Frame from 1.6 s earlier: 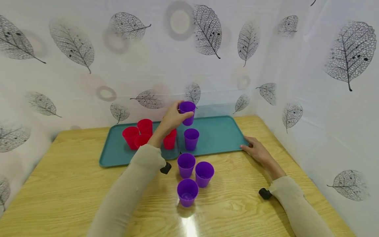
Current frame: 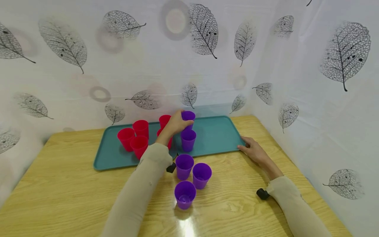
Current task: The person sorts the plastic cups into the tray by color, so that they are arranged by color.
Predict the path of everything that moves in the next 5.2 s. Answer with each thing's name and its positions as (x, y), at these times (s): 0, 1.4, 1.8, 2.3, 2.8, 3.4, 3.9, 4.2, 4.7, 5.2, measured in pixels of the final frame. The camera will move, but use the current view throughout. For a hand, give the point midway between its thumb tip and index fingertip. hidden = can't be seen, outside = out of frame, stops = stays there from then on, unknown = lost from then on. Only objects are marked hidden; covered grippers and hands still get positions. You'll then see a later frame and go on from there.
purple plastic cup: (184, 167) (184, 167) (184, 167) (184, 167) (184, 167) (184, 167) (185, 166) (186, 166) (181, 163) (175, 154)
left hand: (188, 115) (184, 108) (180, 117) (177, 134) (177, 150) (183, 159) (186, 163) (187, 164) (182, 159) (177, 151)

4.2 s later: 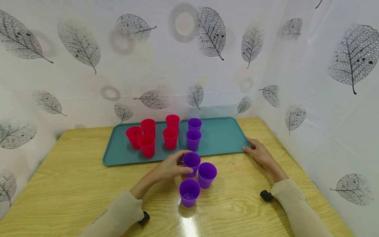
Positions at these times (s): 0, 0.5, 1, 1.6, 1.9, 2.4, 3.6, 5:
purple plastic cup: (191, 164) (187, 161) (182, 152) (184, 142) (190, 136) (201, 131) (214, 120) (217, 130)
left hand: (193, 162) (188, 158) (183, 150) (185, 138) (191, 133) (203, 127) (215, 117) (218, 126)

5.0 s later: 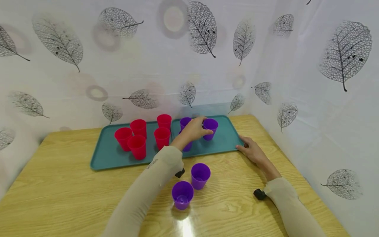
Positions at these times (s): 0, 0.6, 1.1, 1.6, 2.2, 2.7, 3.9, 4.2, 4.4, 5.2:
left hand: (210, 125) (208, 125) (209, 126) (209, 121) (210, 111) (198, 121) (181, 181) (181, 188) (181, 192) (182, 193)

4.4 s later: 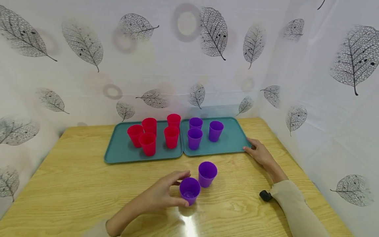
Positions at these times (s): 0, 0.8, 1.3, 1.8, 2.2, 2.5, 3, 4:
purple plastic cup: (189, 191) (190, 191) (187, 192) (173, 179) (170, 166) (175, 160) (181, 155) (189, 148)
left hand: (189, 187) (190, 188) (189, 190) (175, 176) (172, 162) (176, 156) (182, 151) (190, 143)

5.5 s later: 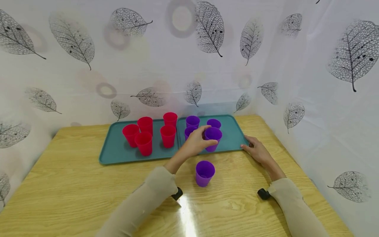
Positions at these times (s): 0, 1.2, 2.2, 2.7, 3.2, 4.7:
left hand: (214, 134) (212, 134) (212, 128) (203, 127) (200, 143) (207, 169)

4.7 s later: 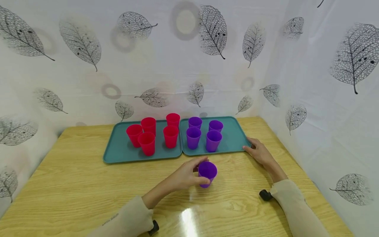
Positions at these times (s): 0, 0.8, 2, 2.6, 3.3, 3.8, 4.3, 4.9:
purple plastic cup: (207, 174) (209, 174) (224, 163) (235, 150) (240, 139) (238, 136) stops
left hand: (209, 169) (211, 170) (227, 160) (237, 145) (240, 134) (237, 131) stops

